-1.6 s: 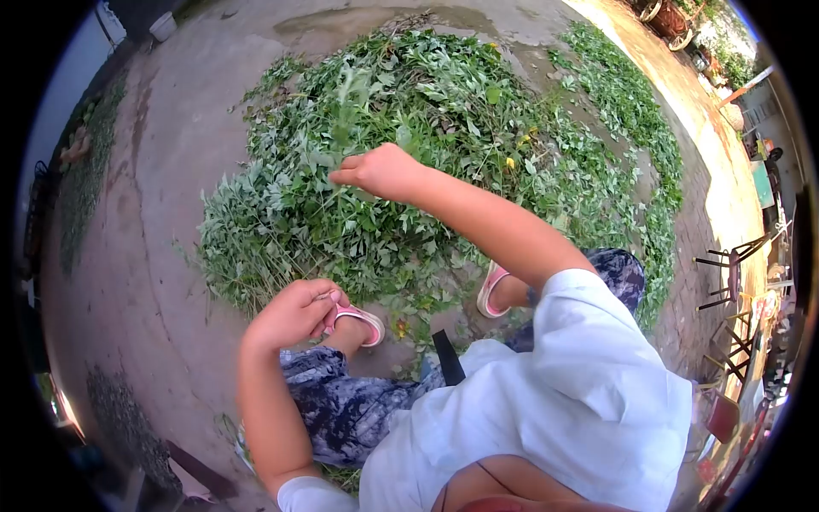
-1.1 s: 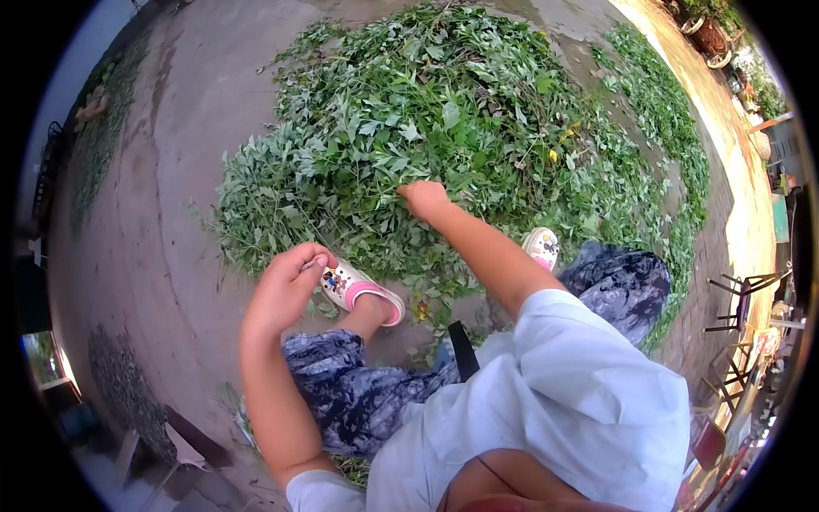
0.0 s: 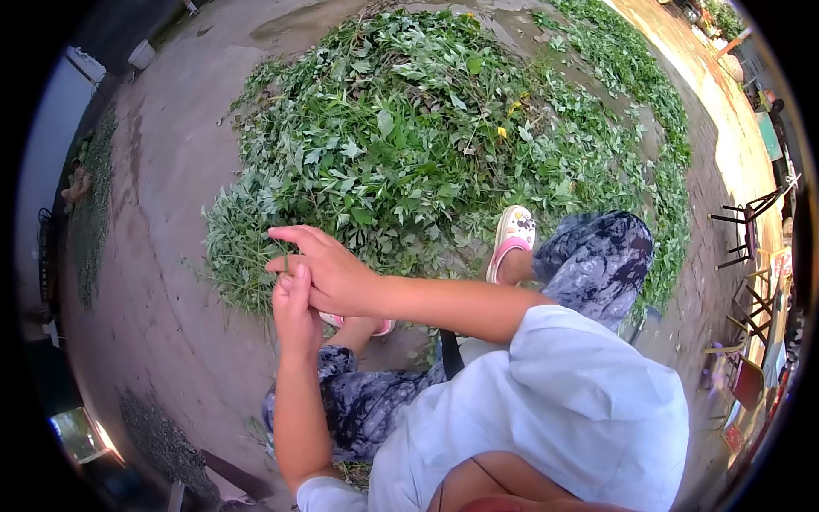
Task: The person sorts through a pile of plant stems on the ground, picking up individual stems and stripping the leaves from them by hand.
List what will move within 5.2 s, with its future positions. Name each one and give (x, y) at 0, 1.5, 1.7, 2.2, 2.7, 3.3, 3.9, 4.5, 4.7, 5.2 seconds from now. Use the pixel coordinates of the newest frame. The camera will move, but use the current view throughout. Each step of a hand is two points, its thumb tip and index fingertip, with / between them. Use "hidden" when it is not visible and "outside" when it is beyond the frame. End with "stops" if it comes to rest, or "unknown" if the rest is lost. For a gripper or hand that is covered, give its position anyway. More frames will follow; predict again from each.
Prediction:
broad-leaved green stem: hidden hidden hidden (401, 55) (377, 48) (327, 100) (377, 90) (405, 86) (409, 88) (371, 97)
left hand: (297, 262)/(311, 252) (201, 281)/(217, 292) (199, 425)/(203, 429) (256, 422)/(255, 428) (232, 284)/(229, 277) (315, 184)/(321, 165) (356, 195)/(334, 142) (404, 174)/(410, 162) (404, 173)/(405, 166) (384, 172)/(391, 177)
right hand: (288, 286)/(274, 266) (364, 189)/(367, 188) (419, 81)/(424, 78) (414, 57)/(418, 65) (371, 62)/(372, 67) (328, 183)/(325, 167) (351, 87)/(352, 106) (387, 72)/(382, 104) (394, 71)/(389, 102) (361, 130)/(370, 146)

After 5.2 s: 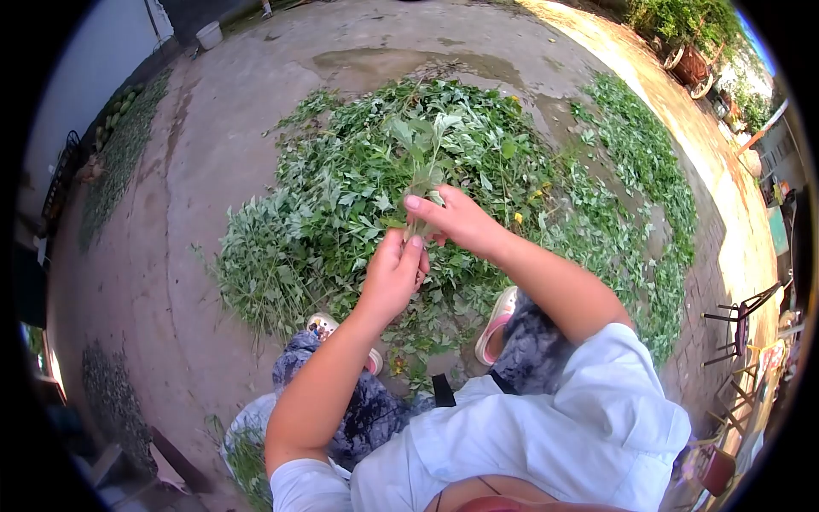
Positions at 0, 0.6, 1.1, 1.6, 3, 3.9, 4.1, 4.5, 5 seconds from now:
broad-leaved green stem: (421, 173) (455, 168) (579, 161) hidden hidden hidden hidden hidden hidden
long silvery mugwort stem: hidden hidden hidden (490, 156) (409, 150) (465, 170) (473, 166) (541, 154) (515, 197)
left hand: (416, 237)/(420, 242) (429, 243)/(432, 260) (285, 295)/(289, 311) (247, 456)/(247, 460) (400, 246)/(406, 249) (423, 244)/(419, 268) (410, 239)/(428, 277) (386, 277)/(370, 304) (271, 474)/(266, 471)
right hand: (408, 200)/(409, 212) (447, 162)/(445, 193) (594, 138)/(586, 152) (508, 197)/(514, 205) (410, 144)/(397, 158) (466, 132)/(467, 152) (479, 125)/(480, 145) (556, 125)/(552, 140) (516, 163)/(515, 178)

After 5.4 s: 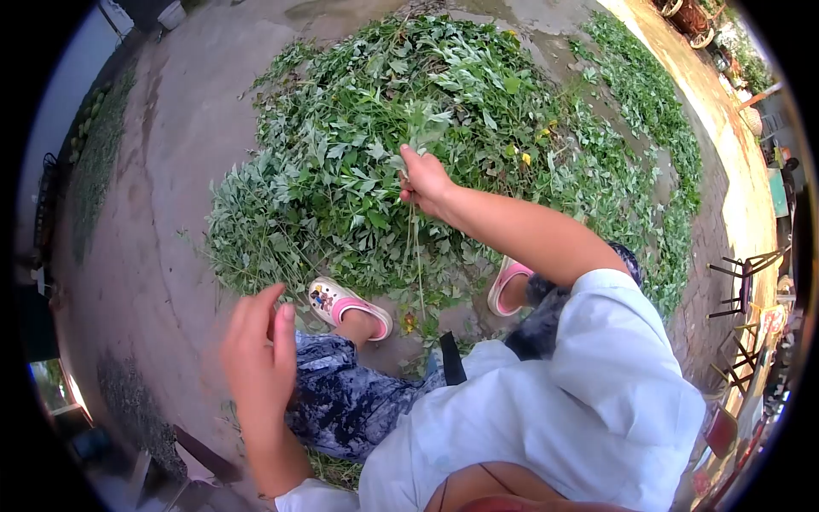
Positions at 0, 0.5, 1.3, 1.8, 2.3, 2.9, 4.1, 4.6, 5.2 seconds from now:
long silvery mugwort stem: (412, 182) (343, 151) hidden hidden hidden hidden hidden hidden hidden
bunch of grass and weeds: hidden hidden hidden (393, 117) outside (323, 225) (279, 216) (292, 218) (305, 215)
bushy green stem: hidden hidden hidden hidden hidden (421, 106) (399, 89) hidden hidden
left hand: (284, 308)/(279, 291) (322, 255)/(326, 276) (273, 432)/(271, 433) (227, 386)/(219, 381) (361, 266)/(332, 202) (318, 183)/(336, 192) (280, 188)/(297, 195) (291, 192)/(308, 197) (307, 188)/(318, 192)
right hand: (404, 145)/(402, 164) (356, 105)/(349, 120) (375, 163)/(381, 159) (405, 134)/(412, 141) outside (447, 112)/(458, 114) (428, 103)/(449, 87) (462, 188)/(466, 187) (451, 168)/(446, 165)

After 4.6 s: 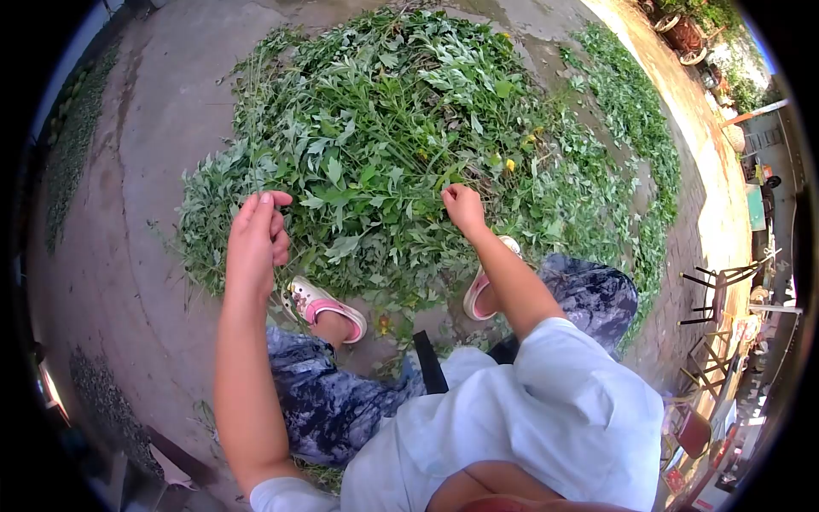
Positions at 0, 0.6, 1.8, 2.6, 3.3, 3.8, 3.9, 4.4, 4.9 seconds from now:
bunch of grass and weeds: (266, 224) (281, 220) (296, 238) (327, 261) (343, 254) (354, 250) (356, 249) (300, 269) (279, 284)
left hand: (266, 194)/(285, 201) (284, 190)/(295, 195) (295, 200)/(312, 211) (334, 224)/(342, 235) (358, 213)/(353, 216) (314, 225)/(341, 221) (351, 229)/(370, 233) (301, 251)/(310, 270) (306, 273)/(295, 275)
right hand: (444, 192)/(448, 191) (434, 170)/(429, 167) (386, 222)/(384, 228) (444, 239)/(449, 234) (470, 197)/(470, 190) (471, 190)/(466, 176) (410, 243)/(400, 232) (427, 227)/(427, 211) (415, 203)/(413, 201)

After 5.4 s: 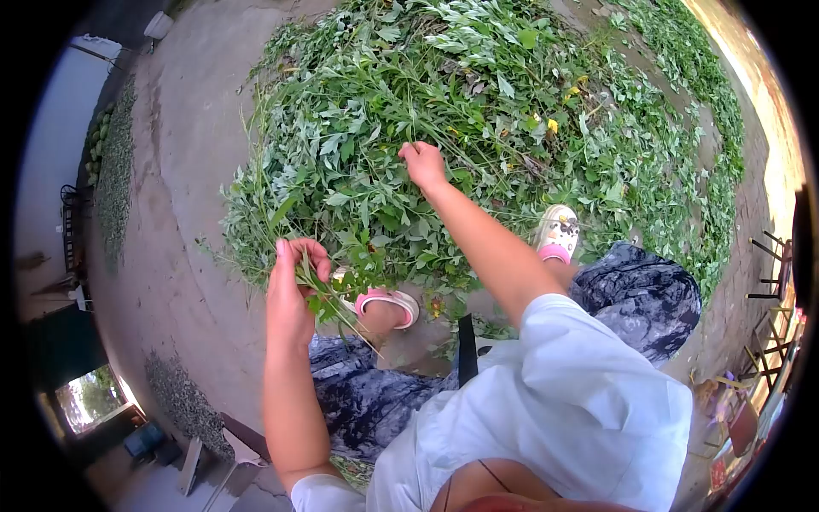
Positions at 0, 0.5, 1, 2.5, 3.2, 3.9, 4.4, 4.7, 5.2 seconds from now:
bunch of grass and weeds: (297, 256) (288, 276) (246, 298) (272, 243) (299, 248) (254, 257) (274, 248) (283, 271) (305, 267)
left hand: (281, 241)/(319, 251) (266, 234)/(286, 246) (206, 259)/(230, 276) (277, 243)/(288, 271) (313, 242)/(322, 258) (266, 241)/(284, 257) (287, 241)/(306, 245) (292, 260)/(308, 276) (307, 284)/(317, 296)
right hand: (404, 144)/(409, 150) (361, 228)/(341, 198) (384, 251)/(382, 248) (474, 168)/(477, 161) (469, 160)/(474, 153) (470, 152)/(471, 146) (408, 165)/(407, 161) (383, 252)/(375, 243) (325, 283)/(318, 285)

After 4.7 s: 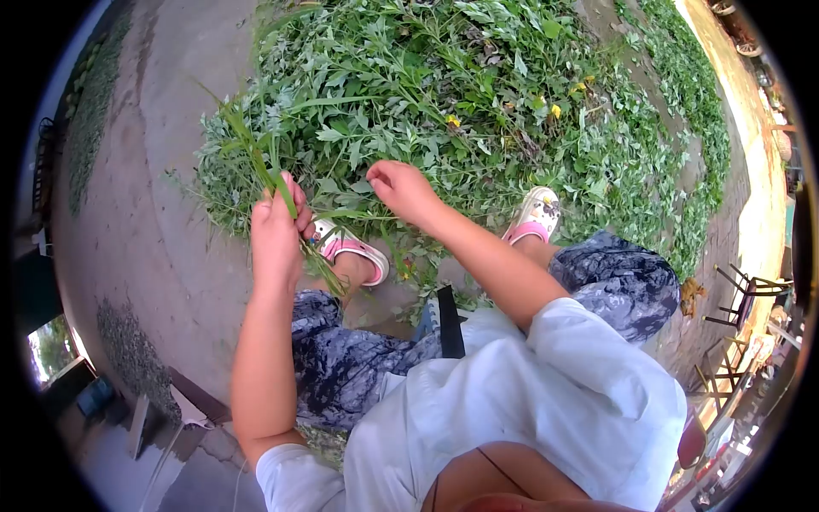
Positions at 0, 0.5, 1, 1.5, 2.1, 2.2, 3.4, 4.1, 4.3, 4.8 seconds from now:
bunch of grass and weeds: (275, 186) (297, 190) (150, 388) (304, 438) hidden hidden hidden hidden hidden hidden
leafy stem with yellow leaf: hidden hidden hidden (450, 150) (417, 125) (407, 125) (461, 135) hidden hidden hidden
left hand: (289, 175)/(302, 197) (295, 210)/(303, 227) (175, 408)/(174, 411) (226, 398)/(223, 398) (404, 236)/(405, 223) (408, 230)/(412, 230) (400, 227)/(399, 253) (353, 210)/(365, 231) (360, 209)/(371, 229) (372, 204)/(386, 221)
right hand: (378, 192)/(371, 182) (316, 211)/(307, 215) (449, 205)/(459, 196) (452, 146)/(451, 148) (423, 167)/(407, 158) (413, 170)/(400, 164) (482, 104)/(476, 105) (489, 207)/(490, 195) (487, 200)/(485, 196) (509, 192)/(503, 187)

